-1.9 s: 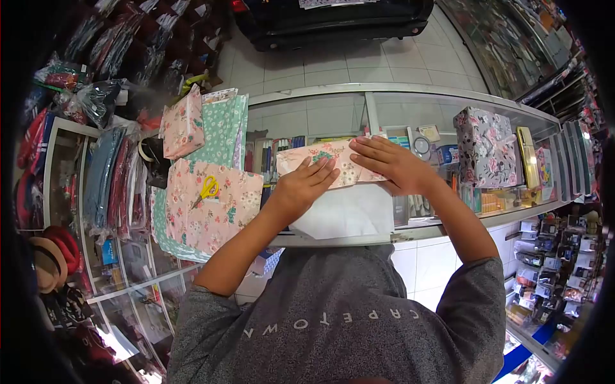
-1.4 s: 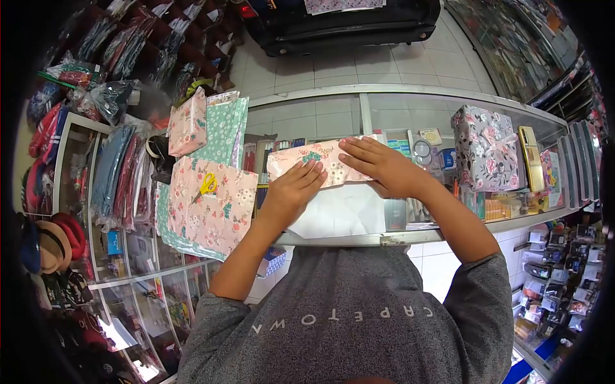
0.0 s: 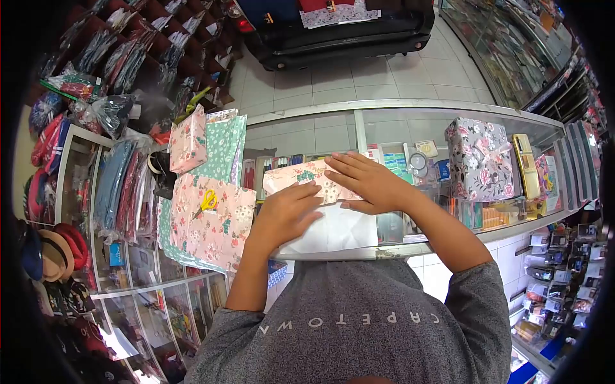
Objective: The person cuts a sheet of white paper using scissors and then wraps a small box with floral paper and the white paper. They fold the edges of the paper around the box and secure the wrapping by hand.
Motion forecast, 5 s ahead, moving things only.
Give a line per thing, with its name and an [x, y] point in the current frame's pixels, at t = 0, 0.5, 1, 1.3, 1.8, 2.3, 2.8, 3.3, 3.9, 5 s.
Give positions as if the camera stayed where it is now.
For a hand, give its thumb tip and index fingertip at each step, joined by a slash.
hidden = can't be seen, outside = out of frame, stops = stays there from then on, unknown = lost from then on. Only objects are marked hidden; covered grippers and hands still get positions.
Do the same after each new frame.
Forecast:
left hand: [317, 215]/[319, 202] [315, 243]/[319, 229] [305, 183]/[299, 180] [309, 171]/[307, 166] [331, 177]/[335, 155] [332, 174]/[334, 162] [333, 171]/[340, 160] [335, 169]/[338, 162] [332, 166]/[335, 158] [308, 171]/[304, 167]
right hand: [344, 205]/[328, 170] [344, 211]/[329, 170] [356, 210]/[332, 162] [350, 192]/[339, 149] [349, 175]/[339, 150] [362, 161]/[357, 152] [367, 155]/[369, 150] [362, 166]/[370, 160] [363, 163]/[367, 158] [362, 159]/[365, 155]

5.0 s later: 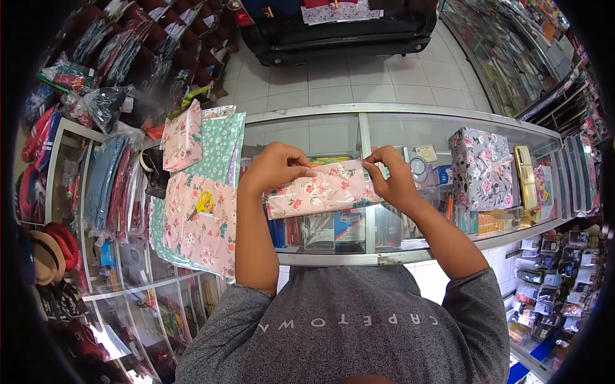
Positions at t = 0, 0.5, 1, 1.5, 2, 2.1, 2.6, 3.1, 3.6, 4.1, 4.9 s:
small box in pink floral wrapping paper: [322, 189] [329, 189] [330, 184] [330, 184] [331, 186] [331, 186] [331, 185] [339, 164] [348, 157] [355, 150] [335, 151]
left hand: [311, 176]/[307, 171] [318, 170]/[315, 164] [299, 171]/[296, 166] [315, 177]/[311, 165] [327, 170]/[321, 166] [327, 170]/[320, 168] [325, 169]/[317, 169] [323, 157]/[317, 164] [345, 163]/[338, 173] [338, 144]/[340, 157] [338, 141]/[332, 131]
right hand: [368, 165]/[371, 161] [364, 172]/[372, 165] [368, 167]/[374, 163] [370, 165]/[374, 162] [369, 166]/[374, 162] [369, 166]/[374, 162] [376, 158]/[388, 149] [363, 172]/[374, 162] [351, 190]/[371, 143] [357, 180]/[381, 136] [361, 180]/[355, 150]

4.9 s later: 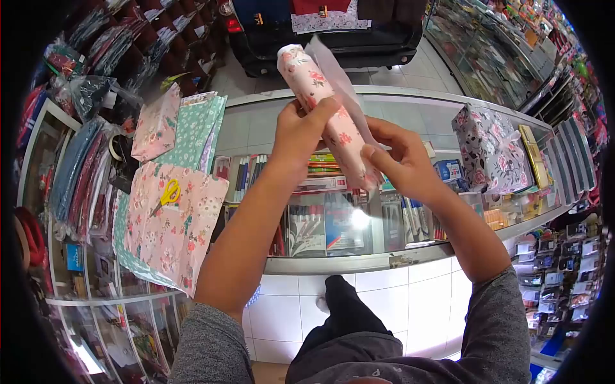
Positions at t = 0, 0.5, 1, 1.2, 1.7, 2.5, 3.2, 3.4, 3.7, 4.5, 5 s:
small box in pink floral wrapping paper: [332, 118] [329, 118] [331, 124] [331, 122] [335, 121] [356, 122] [359, 124] [359, 125] [363, 126] [301, 94] [344, 127]
left hand: [336, 102]/[327, 102] [328, 96]/[320, 103] [314, 86]/[322, 100] [313, 87]/[325, 98] [340, 98]/[332, 95] [375, 131]/[347, 85] [381, 144]/[347, 81] [386, 143]/[349, 81] [385, 139]/[356, 86] [287, 70]/[286, 70] [333, 92]/[346, 95]
right hand: [367, 149]/[356, 116] [373, 148]/[354, 130] [376, 157]/[364, 107] [371, 179]/[364, 112] [389, 123]/[371, 100] [382, 147]/[370, 108] [378, 146]/[372, 103] [373, 143]/[373, 98] [370, 148]/[365, 110] [362, 155]/[356, 113] [384, 130]/[375, 120]

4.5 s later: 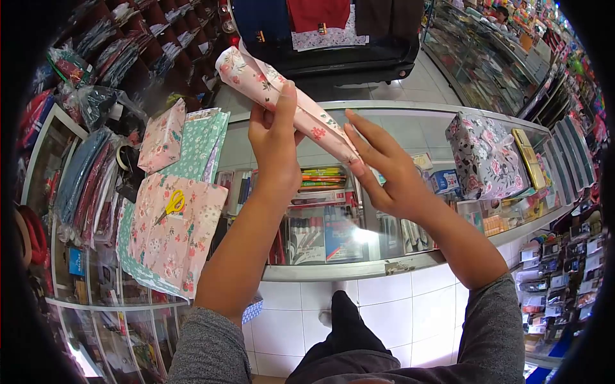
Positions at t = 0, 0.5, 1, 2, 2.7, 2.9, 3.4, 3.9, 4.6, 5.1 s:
small box in pink floral wrapping paper: [296, 109] [337, 139] [367, 175] [354, 180] [355, 180] [354, 179] [332, 135] [335, 134] [357, 141] [359, 144]
left hand: [283, 88]/[283, 87] [324, 106]/[339, 109] [383, 179]/[384, 158] [369, 186]/[372, 160] [371, 176]/[372, 168] [370, 166]/[371, 171] [328, 111]/[340, 120] [333, 115]/[336, 114] [360, 138]/[357, 110] [367, 143]/[353, 100]
right hand: [354, 164]/[347, 125] [374, 140]/[366, 132] [407, 110]/[387, 106] [406, 115]/[407, 124] [409, 111]/[409, 123] [410, 108]/[407, 118] [369, 149]/[369, 123] [353, 174]/[351, 138] [367, 151]/[364, 120] [371, 154]/[364, 122]

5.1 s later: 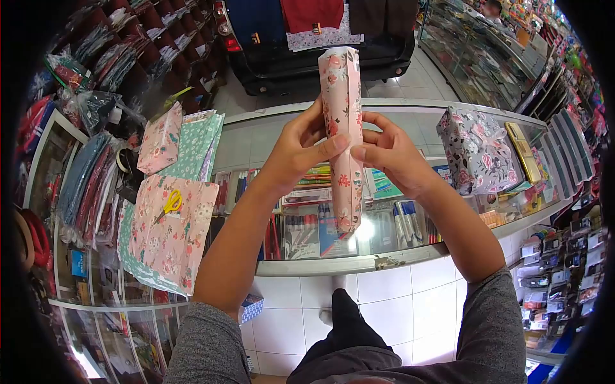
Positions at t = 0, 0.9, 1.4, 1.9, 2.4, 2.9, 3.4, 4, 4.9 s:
small box in pink floral wrapping paper: [344, 141] [347, 141] [359, 129] [352, 111] [349, 114] [347, 129] [342, 127] [349, 137] [348, 135]
left hand: [348, 140]/[338, 98] [353, 154]/[332, 91] [342, 132]/[324, 88] [353, 143]/[350, 136] [351, 136]/[351, 136] [346, 128]/[348, 134] [341, 127]/[347, 136] [339, 126]/[346, 135] [345, 130]/[330, 109]
right hand: [354, 150]/[350, 120] [350, 152]/[352, 118] [355, 142]/[374, 101] [356, 149]/[396, 88] [354, 150]/[389, 94] [349, 151]/[386, 99] [349, 150]/[357, 123] [349, 147]/[382, 107] [356, 139]/[369, 114]

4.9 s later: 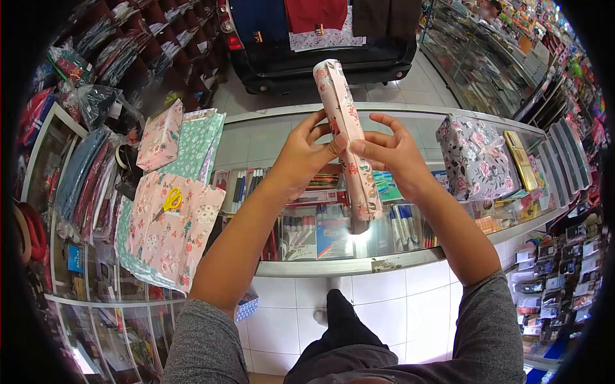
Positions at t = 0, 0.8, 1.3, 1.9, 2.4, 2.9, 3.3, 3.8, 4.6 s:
small box in pink floral wrapping paper: [350, 140] [358, 120] [346, 119] [346, 140] [346, 140] [348, 146] [346, 146] [344, 142] [352, 144]
left hand: [348, 135]/[333, 113] [355, 143]/[350, 133] [345, 141]/[345, 142] [332, 143]/[336, 144] [325, 138]/[325, 144] [327, 135]/[328, 140] [325, 131]/[330, 136] [327, 130]/[329, 136] [354, 141]/[343, 129]
right hand: [357, 145]/[370, 119] [357, 153]/[400, 98] [348, 155]/[377, 107] [357, 141]/[355, 133] [357, 142]/[357, 132] [354, 149]/[349, 140] [357, 146]/[353, 129] [354, 143]/[358, 124] [354, 144]/[353, 124]

